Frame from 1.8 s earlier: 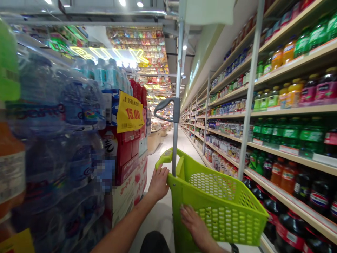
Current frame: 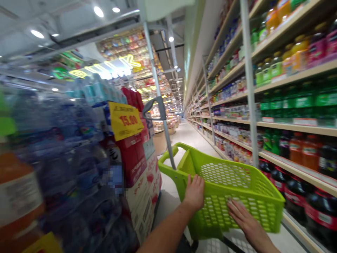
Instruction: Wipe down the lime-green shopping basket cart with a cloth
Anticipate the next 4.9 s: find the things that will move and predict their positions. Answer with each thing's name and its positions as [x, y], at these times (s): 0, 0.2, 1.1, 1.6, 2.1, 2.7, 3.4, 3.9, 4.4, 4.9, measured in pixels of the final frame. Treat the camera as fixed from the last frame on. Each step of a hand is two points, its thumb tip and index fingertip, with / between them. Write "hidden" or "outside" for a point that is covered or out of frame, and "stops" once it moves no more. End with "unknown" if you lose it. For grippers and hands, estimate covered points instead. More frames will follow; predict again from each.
lime-green shopping basket cart: [221, 193] [217, 192] [219, 188] [214, 179] [212, 175] [205, 172] [209, 169] [207, 165] [193, 165] [188, 163]
small whitish cloth: [230, 202] [230, 181] hidden hidden hidden [255, 198] [236, 168] [223, 167] [202, 164] [182, 156]
left hand: [204, 197]/[203, 179] [204, 198]/[202, 178] [214, 195]/[213, 180] [215, 190]/[216, 177] [213, 188]/[213, 175] [211, 182]/[212, 174] [217, 184]/[215, 173] [182, 165]/[181, 158] [174, 160]/[171, 159] [179, 159]/[177, 159]
right hand: [236, 217]/[224, 210] [238, 202]/[225, 191] unknown

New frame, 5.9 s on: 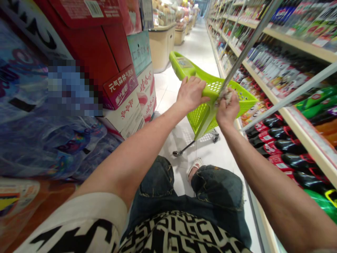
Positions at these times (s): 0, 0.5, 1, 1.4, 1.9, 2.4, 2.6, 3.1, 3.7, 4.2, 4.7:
lime-green shopping basket cart: [216, 98] [218, 95] [218, 100] [219, 98] [217, 96] [212, 95] [211, 93] [205, 96] [207, 96] [199, 100] [195, 97]
small whitish cloth: [225, 98] [239, 97] [251, 100] [234, 88] [241, 96] [229, 86] [236, 88] [239, 91] [205, 77] [204, 79] [239, 93]
left hand: [209, 97]/[204, 89] [219, 107]/[216, 93] [212, 105]/[218, 85] [219, 99]/[227, 85] [236, 99]/[241, 88] [219, 91]/[232, 78] [217, 91]/[234, 83] [236, 90]/[235, 90] [206, 76]/[207, 71] [205, 79]/[205, 69] [229, 94]/[237, 86]
right hand: [227, 101]/[230, 91] [240, 101]/[237, 89] [251, 108]/[249, 91] [233, 91]/[232, 79] [266, 91]/[256, 87] [253, 97]/[243, 100] [254, 98]/[242, 100] [248, 100]/[247, 88] [245, 100]/[250, 86] [244, 101]/[249, 87] [259, 78]/[257, 71]

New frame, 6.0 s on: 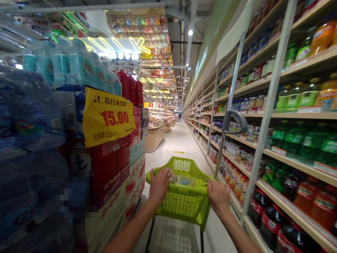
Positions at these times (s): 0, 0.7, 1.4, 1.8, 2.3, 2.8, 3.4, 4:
lime-green shopping basket cart: [180, 190] [181, 189] [189, 189] [193, 190] [194, 193] [194, 198] [201, 207] [198, 210]
small whitish cloth: [172, 176] [191, 184] [180, 184] [186, 184] [208, 194] [195, 194] [199, 200] [198, 212]
left hand: [169, 178]/[172, 171] [185, 184]/[191, 177] [174, 184]/[180, 177] [181, 182]/[186, 178] [201, 196]/[208, 190] [195, 199]/[202, 190] [194, 204]/[201, 195] [191, 210]/[200, 202]
right hand: [208, 183]/[206, 182] [207, 186]/[204, 184] [197, 185]/[194, 180] [205, 187]/[200, 180] [222, 193]/[216, 187] [238, 205]/[232, 203] [233, 210]/[231, 206] [220, 206]/[217, 202]

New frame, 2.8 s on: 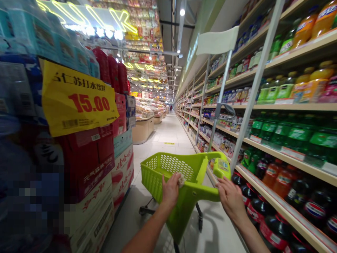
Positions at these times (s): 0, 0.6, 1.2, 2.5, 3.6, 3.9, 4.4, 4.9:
lime-green shopping basket cart: [179, 184] [185, 191] [182, 194] [187, 194] [186, 196] [184, 195] [183, 194] [182, 192]
small whitish cloth: [180, 180] [184, 185] [182, 195] [146, 184] [184, 189] [178, 187] [196, 189] [228, 195]
left hand: [180, 185]/[187, 176] [179, 189]/[186, 181] [176, 195]/[184, 187] [147, 191]/[153, 182] [175, 198]/[184, 189] [175, 196]/[183, 188] [192, 197]/[200, 190] [223, 202]/[229, 195]
right hand: [218, 186]/[212, 185] [213, 192]/[211, 188] [202, 189]/[200, 186] [203, 195]/[201, 190] [201, 196]/[199, 190] [214, 191]/[213, 186] [229, 188]/[227, 185] [236, 188]/[233, 177]

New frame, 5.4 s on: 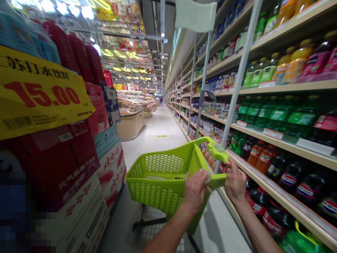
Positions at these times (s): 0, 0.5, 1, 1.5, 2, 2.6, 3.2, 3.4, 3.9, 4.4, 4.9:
lime-green shopping basket cart: [171, 181] [171, 182] [170, 182] [171, 183] [173, 183] [180, 180] [184, 181] stops
small whitish cloth: [206, 179] [193, 181] [193, 178] [176, 178] [164, 178] [148, 180] [161, 184] [150, 183] [154, 184] [150, 186] [146, 184]
left hand: [204, 185]/[208, 174] [193, 184]/[199, 175] [190, 186]/[196, 177] [173, 186]/[179, 176] [161, 186]/[169, 177] [143, 189]/[152, 179] [151, 193]/[160, 183] [145, 193]/[154, 182] [152, 192]/[160, 182] [149, 193]/[156, 181] [144, 194]/[152, 182]
right hand: [229, 170]/[228, 158] [225, 171]/[223, 160] [221, 172]/[218, 166] [201, 173]/[200, 175] [199, 175]/[198, 178] [190, 176]/[190, 181] [193, 180]/[193, 178] [193, 182]/[192, 179] [193, 183]/[192, 180] stops

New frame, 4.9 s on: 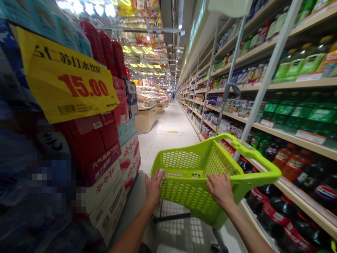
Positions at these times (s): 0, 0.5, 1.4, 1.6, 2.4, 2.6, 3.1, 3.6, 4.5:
lime-green shopping basket cart: [202, 177] [202, 177] [197, 175] [193, 175] [202, 169] [202, 169] [202, 169] [191, 166] [191, 169]
small whitish cloth: [162, 174] [182, 176] [248, 173] [254, 170] [219, 200] [209, 183] [242, 163] [220, 168] [194, 170]
left hand: [160, 183]/[168, 173] [178, 185]/[185, 174] [182, 181]/[185, 166] [175, 184]/[179, 171] [220, 187]/[215, 185] [209, 178]/[204, 177] [196, 170]/[190, 160] [175, 179]/[175, 165] [175, 185]/[175, 167]
right hand: [208, 180]/[206, 176] [207, 180]/[205, 176] [247, 183]/[252, 170] [259, 183]/[260, 170] [227, 195]/[223, 185] [223, 198]/[222, 185] [239, 173]/[235, 160] [215, 175]/[208, 170] [194, 181]/[190, 179]

